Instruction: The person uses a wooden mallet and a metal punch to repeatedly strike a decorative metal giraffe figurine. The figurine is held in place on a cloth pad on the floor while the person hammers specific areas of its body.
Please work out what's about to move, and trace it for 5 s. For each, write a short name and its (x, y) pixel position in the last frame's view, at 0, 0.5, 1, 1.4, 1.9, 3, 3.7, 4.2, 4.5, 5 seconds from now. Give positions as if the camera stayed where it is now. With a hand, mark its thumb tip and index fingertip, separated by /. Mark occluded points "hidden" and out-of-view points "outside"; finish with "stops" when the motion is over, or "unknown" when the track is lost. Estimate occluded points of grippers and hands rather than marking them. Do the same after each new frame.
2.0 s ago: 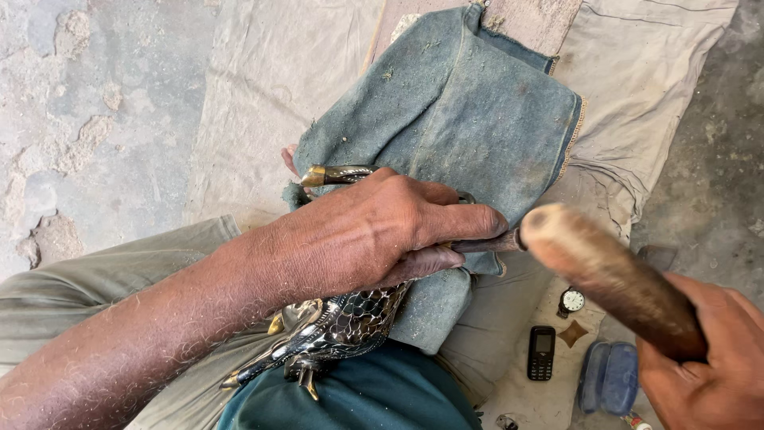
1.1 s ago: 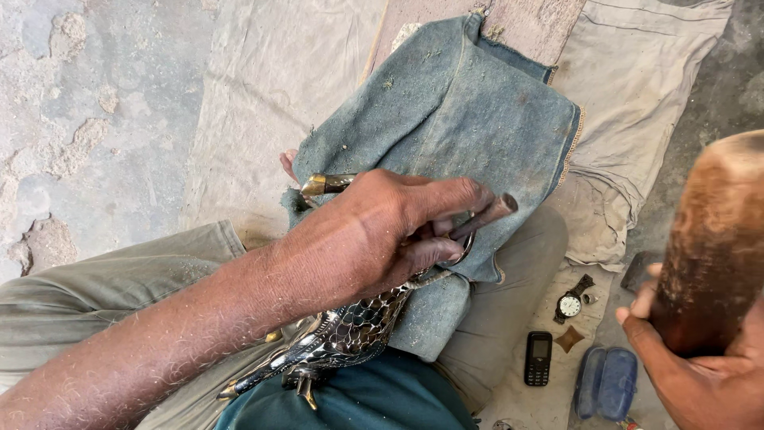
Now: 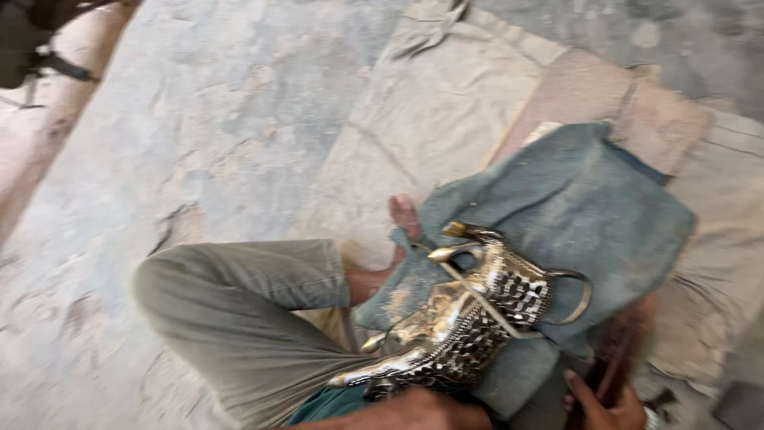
wooden mallet: (614, 356) (603, 379) outside outside (750, 303) outside outside outside (757, 325) outside
metal punch: (542, 260) (517, 231) (553, 241) (564, 248) (569, 252) (573, 253) (571, 250) (572, 256) (571, 257) (569, 243)
left hand: outside (511, 271)/(514, 242) (523, 282)/(548, 222) (534, 283)/(567, 227) (533, 291)/(576, 237) (549, 290)/(582, 228) (543, 288)/(576, 231) (543, 292)/(578, 237) (542, 288)/(582, 236) (542, 278)/(578, 221)
right hand: (569, 367)/(592, 355) (565, 376)/(582, 369) (686, 421)/(750, 380) (738, 372)/(761, 337) outside outside outside outside outside outside

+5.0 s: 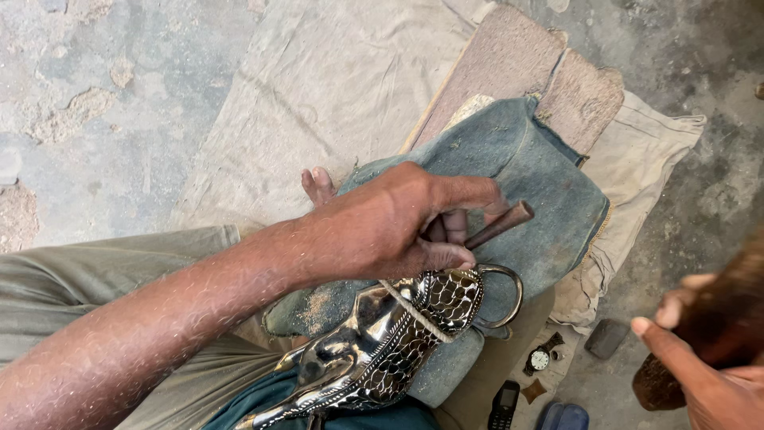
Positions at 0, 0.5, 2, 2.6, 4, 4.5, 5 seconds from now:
wooden mallet: (716, 320) (714, 280) (694, 276) (677, 273) (629, 283) (700, 320) (679, 260)
metal punch: (497, 227) (512, 242) (520, 248) (522, 248) (520, 246) (518, 239) (517, 240)
left hand: (471, 265)/(504, 204) (477, 277)/(525, 212) (484, 283)/(529, 237) (485, 282)/(529, 239) (480, 282)/(540, 228) (483, 277)/(525, 237) (484, 273)/(535, 209)
right hand: (637, 328)/(668, 299) (640, 328)/(670, 293) (626, 343)/(645, 315) (626, 336)/(645, 302) (629, 339)/(643, 302) (651, 320)/(688, 286) (625, 332)/(640, 292)

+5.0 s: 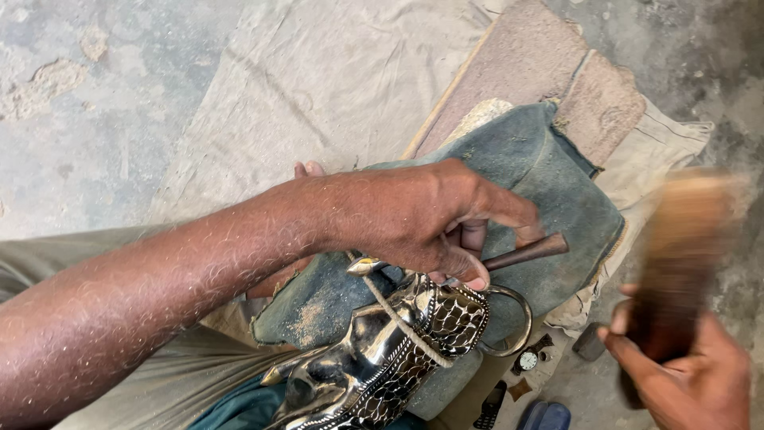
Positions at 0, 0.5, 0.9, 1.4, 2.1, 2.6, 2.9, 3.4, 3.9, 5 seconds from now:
wooden mallet: (677, 272) (704, 265) (662, 271) (643, 353) (655, 323) (645, 301) (568, 294) (545, 278) (570, 324) (576, 331)
metal punch: (523, 254) (523, 255) (514, 256) (440, 218) (505, 299) (495, 290) (496, 299) (499, 306) (502, 309) (503, 314)
left hand: (486, 288)/(542, 222) (486, 293)/(536, 246) (481, 284)/(523, 238) (426, 276)/(448, 218) (470, 325)/(502, 290) (467, 318)/(502, 273) (461, 323)/(504, 281) (464, 330)/(509, 292) (472, 329)/(515, 293) (471, 336)/(521, 296)
right hand: (617, 341)/(634, 302) (632, 331)/(650, 289) (629, 340)/(649, 310) (576, 306)/(623, 311) (560, 367)/(587, 341) (574, 369)/(605, 339) (570, 368)/(597, 340) (546, 363)/(574, 349) (552, 390)/(575, 380) (549, 394)/(568, 364)

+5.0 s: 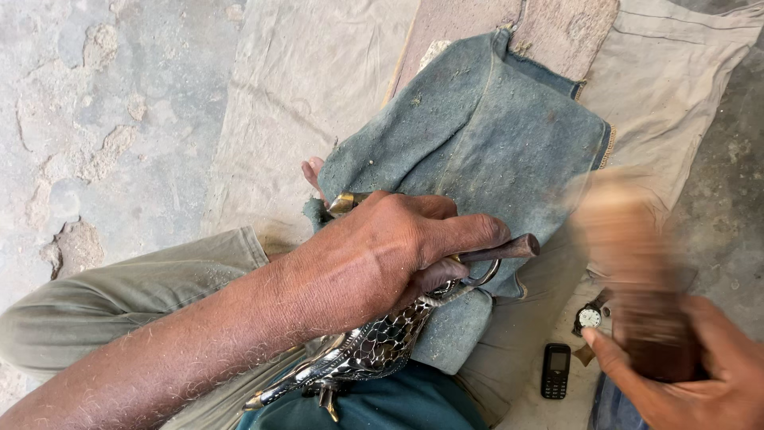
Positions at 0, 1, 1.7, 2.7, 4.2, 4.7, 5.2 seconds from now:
wooden mallet: (635, 277) (607, 269) (716, 316) (725, 271) (633, 296) (611, 278) (712, 224)
right hand: (615, 349)/(634, 314) (612, 334)/(619, 308) (605, 331)/(633, 333) (629, 349)/(661, 341) (640, 363)/(653, 339) (606, 350)/(624, 311) (615, 322)/(624, 307)

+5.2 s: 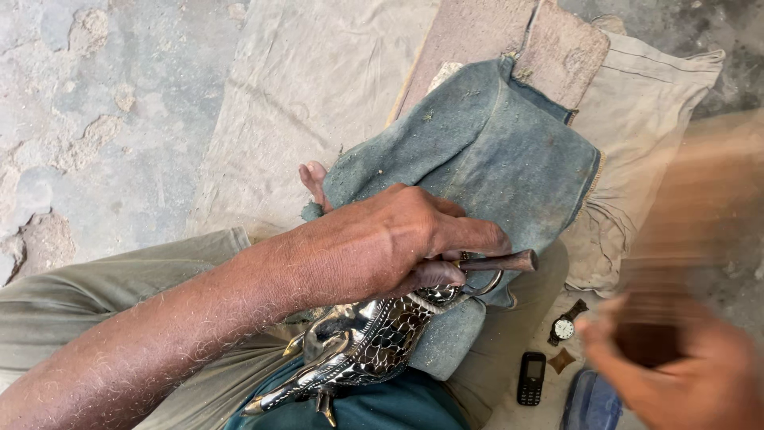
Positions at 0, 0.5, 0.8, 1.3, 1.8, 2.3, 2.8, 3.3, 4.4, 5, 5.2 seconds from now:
wooden mallet: (680, 245) (624, 326) (637, 295) (691, 337) (685, 279) (681, 278) (687, 331) (650, 254) (710, 309) (697, 274) (697, 278)
metal punch: (497, 263) (504, 265) (505, 261) (487, 231) (497, 245) (500, 252) (503, 249) (501, 243) (505, 245) stops
left hand: (464, 289)/(508, 247) (475, 292)/(531, 247) (478, 285)/(521, 251) (460, 270)/(490, 224) (467, 274)/(504, 231) (464, 282)/(520, 237) (467, 273)/(519, 240) (469, 273)/(511, 232) (478, 273)/(529, 227) (464, 276)/(518, 233) (484, 274)/(540, 231)
right hand: (593, 332)/(601, 318) (620, 385)/(643, 355) (588, 347)/(612, 311) (623, 331)/(642, 317) (623, 340)/(636, 304) (613, 333)/(637, 299) (610, 330)/(625, 317) (609, 315)/(637, 282) (619, 335)/(634, 305) (620, 325)/(639, 292) (620, 322)/(640, 296)

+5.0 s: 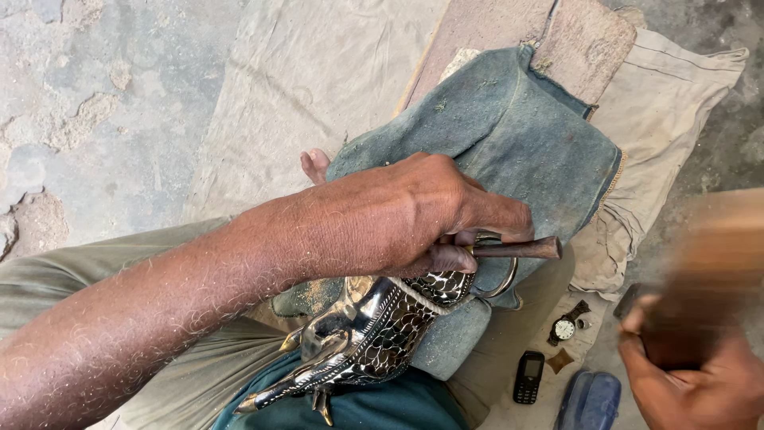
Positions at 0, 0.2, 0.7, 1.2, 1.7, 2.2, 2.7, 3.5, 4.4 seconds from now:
wooden mallet: (707, 281) (706, 285) (626, 288) (694, 346) (693, 350) (696, 327) (710, 270) (709, 337) (716, 355)
metal punch: (516, 250) (519, 248) (518, 252) (516, 248) (518, 247) (517, 244) (524, 236) (521, 240) (517, 240)
left hand: (469, 276)/(527, 233) (491, 275)/(551, 233) (485, 278)/(547, 238) (479, 273)/(544, 231) (486, 273)/(546, 231) (483, 271)/(537, 228) (487, 268)/(536, 222) (485, 263)/(540, 214) (481, 267)/(534, 218)
right hand: (623, 329)/(645, 297) (623, 326)/(645, 301) (620, 334)/(642, 301) (627, 329)/(655, 312) (621, 328)/(642, 310) (622, 322)/(643, 303) (625, 324)/(652, 296) (648, 317)/(665, 310) (653, 333)/(700, 317)

